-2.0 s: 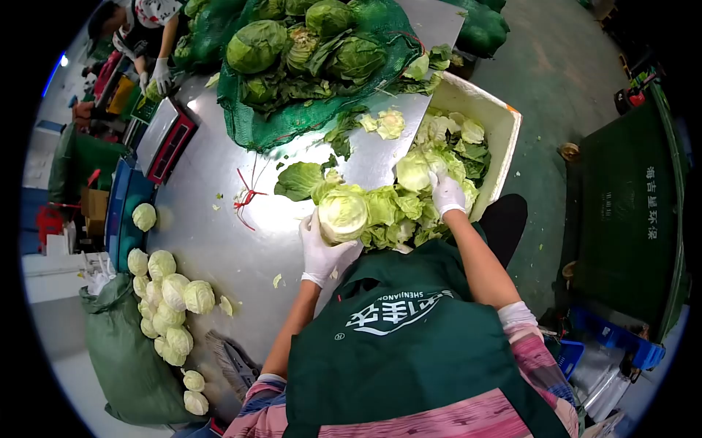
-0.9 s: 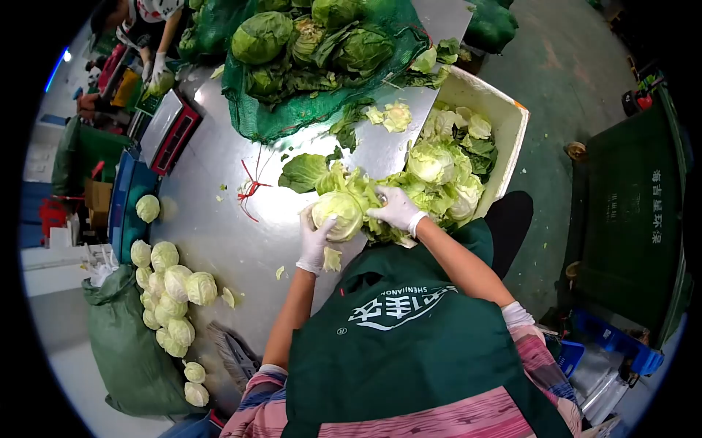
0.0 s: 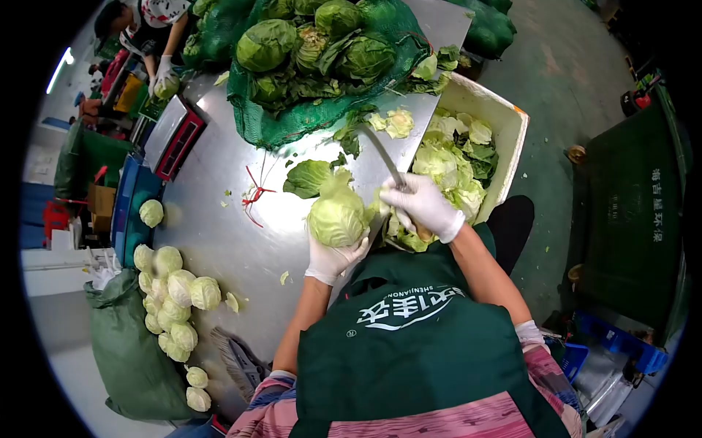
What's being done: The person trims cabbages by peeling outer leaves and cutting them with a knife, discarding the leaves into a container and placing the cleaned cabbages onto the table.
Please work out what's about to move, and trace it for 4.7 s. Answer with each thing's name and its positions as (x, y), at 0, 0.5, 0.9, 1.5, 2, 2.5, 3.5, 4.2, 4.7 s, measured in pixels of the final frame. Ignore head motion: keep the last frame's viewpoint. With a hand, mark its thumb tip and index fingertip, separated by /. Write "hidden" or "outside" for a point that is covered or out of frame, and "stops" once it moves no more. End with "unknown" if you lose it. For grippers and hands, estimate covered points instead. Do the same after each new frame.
small pale green cabbage: (337, 219) (367, 193) (377, 189) (363, 204) (373, 212) (370, 214) (265, 254) (323, 230) (334, 222)
knife: (391, 168) (395, 183) (379, 180) (398, 176) (412, 172) (380, 174) (328, 219) (331, 187) (363, 194)
left hand: (310, 214)/(349, 206) (372, 206)/(332, 179) (391, 206)/(357, 173) (376, 226)/(342, 196) (379, 240)/(352, 201) (372, 239)/(355, 193) (254, 266)/(280, 239) (293, 237)/(332, 222) (304, 229)/(333, 216)
right hand: (382, 197)/(382, 198) (382, 188)/(392, 178) (387, 192)/(399, 172) (441, 167)/(456, 159) (416, 188)/(423, 189) (373, 186)/(385, 179) (324, 240)/(318, 209) (333, 219)/(334, 205) (354, 213)/(359, 210)

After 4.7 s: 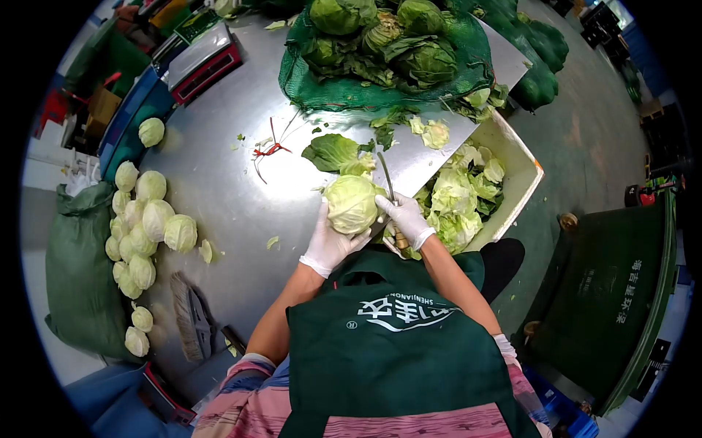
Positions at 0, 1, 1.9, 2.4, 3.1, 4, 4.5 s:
small pale green cabbage: (352, 204) (388, 187) (394, 198) (386, 186) (404, 198) (390, 216) (369, 214)
knife: (388, 186) (401, 191) (390, 188) (383, 186) (399, 188) (402, 192) (404, 194)
left hand: (322, 199)/(350, 197) (387, 216)/(372, 161) (375, 225)/(353, 180) (364, 201)/(337, 182) (385, 224)/(362, 174) (370, 241)/(349, 195) (317, 213)/(345, 201)
right hand: (375, 201)/(377, 200) (396, 192)/(402, 182) (442, 178)/(453, 170) (385, 194)/(379, 190) (400, 182)/(395, 189) (458, 191)/(466, 192) (401, 195)/(405, 186)

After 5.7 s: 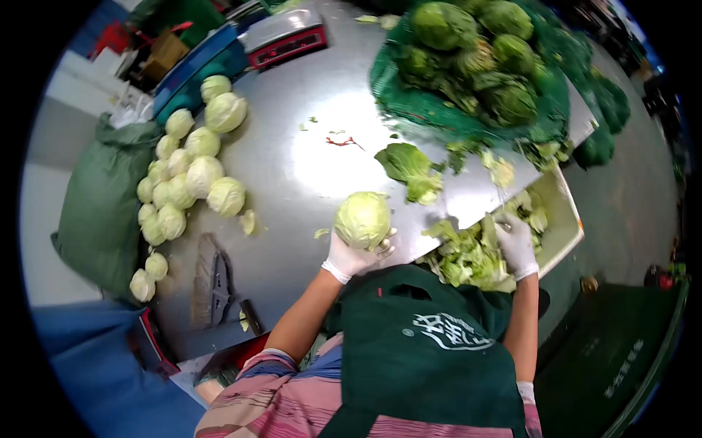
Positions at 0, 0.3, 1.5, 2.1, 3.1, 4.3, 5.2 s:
small pale green cabbage: (363, 220) (264, 221) (360, 97) stops
large green cabbage: (443, 25) (443, 25) (443, 25) (443, 25) (443, 25) (452, 208) (450, 211)
knife: (501, 206) (503, 229) (474, 235) (505, 234) (491, 218) (488, 216) (499, 226)
green mesh sack of cabbages: (474, 72) (474, 72) (473, 72) (493, 79) (491, 96) (483, 109) (483, 109)
left hand: (343, 211)/(381, 212) (240, 228)/(266, 210) (390, 87)/(380, 90) (388, 109)/(390, 120) (416, 106)/(411, 73) (461, 190)/(461, 180) (473, 233)/(461, 172)
right hand: (492, 229)/(494, 227) (497, 240)/(492, 246) (472, 257)/(475, 246) (502, 243)/(506, 233) (499, 232)/(499, 223) (483, 221)/(477, 243) (498, 236)/(506, 224)

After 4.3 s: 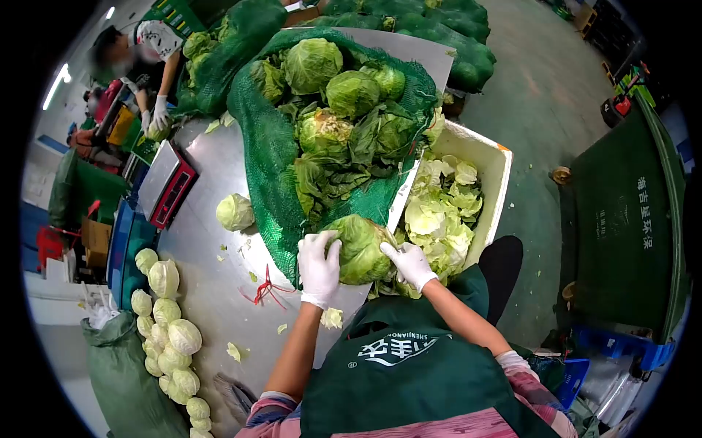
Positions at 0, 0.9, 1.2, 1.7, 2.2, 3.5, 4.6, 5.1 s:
large green cabbage: (358, 249) (360, 250) (367, 246) (367, 245) (367, 251) (371, 241) (371, 243) (365, 243)
knife: (386, 237) (397, 241) (404, 256) (401, 243) (401, 248) (390, 227) (398, 231) (387, 228)
left hand: (337, 244)/(333, 234) (376, 265)/(333, 224) (386, 255)/(345, 216) (387, 247)/(347, 213) (381, 263)/(350, 225) (380, 244)/(356, 229) (365, 246)/(334, 216) (371, 261)/(338, 228)
right hand: (381, 246)/(396, 262) (402, 249)/(403, 232) (404, 262)/(410, 254) (405, 252)/(407, 249) (401, 262)/(400, 243) (400, 246)/(406, 221) (387, 239)/(398, 208) (419, 226)/(430, 223)

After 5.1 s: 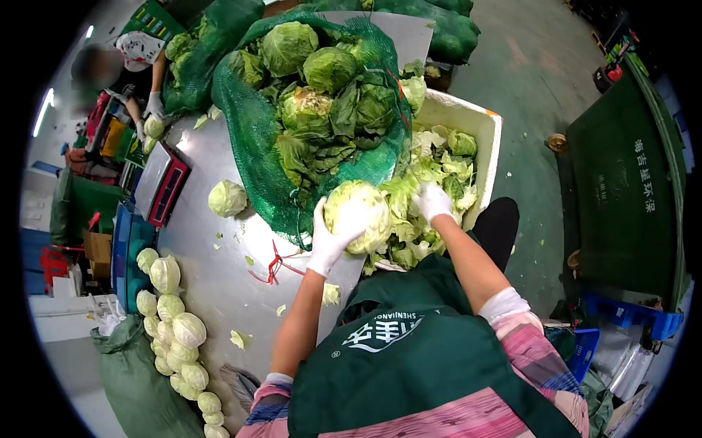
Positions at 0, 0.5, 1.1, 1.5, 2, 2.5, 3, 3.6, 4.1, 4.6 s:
large green cabbage: (356, 216) (361, 209) (352, 210) (358, 206) (366, 218) (357, 216) (358, 203) (362, 205) (347, 223) (373, 211)
knife: (373, 194) (361, 191) (357, 188) (354, 185) (364, 186) (374, 187) (383, 188) hidden hidden hidden
left hand: (360, 229)/(326, 200) (369, 218)/(330, 193) (342, 219)/(320, 210) (358, 210)/(333, 193) (358, 235)/(332, 204) (342, 231)/(322, 205) (350, 200)/(317, 184) (380, 219)/(327, 190) (351, 249)/(318, 225) (381, 236)/(351, 193)
right hand: (409, 194)/(421, 190) (367, 198)/(376, 172) (412, 192)/(427, 179) (367, 193)/(368, 168) (400, 164)/(408, 169) (396, 206)/(405, 196) (377, 191)/(385, 177) (372, 170)/(391, 183) (400, 199)/(418, 196) (383, 184)/(397, 178)

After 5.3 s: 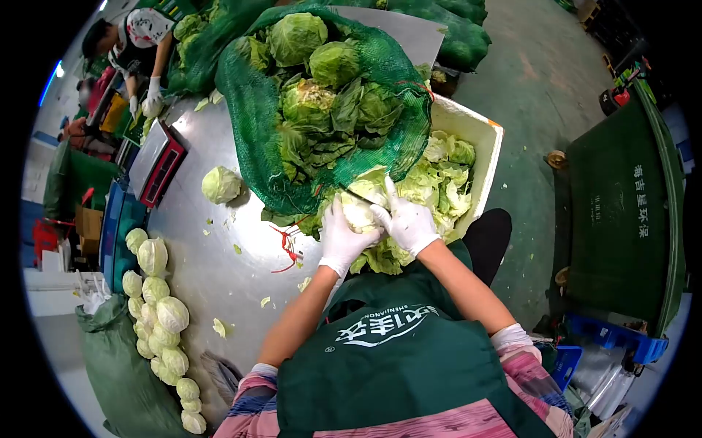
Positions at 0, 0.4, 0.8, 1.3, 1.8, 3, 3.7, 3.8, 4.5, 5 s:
large green cabbage: (362, 210) (372, 216) (359, 229) (355, 229) (345, 224) (304, 228) (323, 263) (328, 271) (208, 333) (180, 367)
knife: (360, 197) hidden hidden hidden hidden hidden (314, 200) (320, 213) hidden hidden
left hand: (379, 233)/(336, 195) (387, 237)/(345, 200) (367, 259)/(330, 215) (359, 256)/(326, 212) (351, 245)/(321, 210) (269, 230)/(301, 215) (281, 246)/(313, 232) (290, 251)/(321, 239) (203, 350)/(210, 323) (169, 327)/(182, 316)
right hand: (373, 210)/(390, 177) (385, 174)/(393, 167) (389, 179)/(397, 181) (368, 209)/(379, 207) (376, 214)/(396, 186) (402, 205)/(417, 188) (321, 233)/(332, 192) (319, 237)/(327, 226) (465, 197)/(463, 194) (455, 187)/(460, 174)

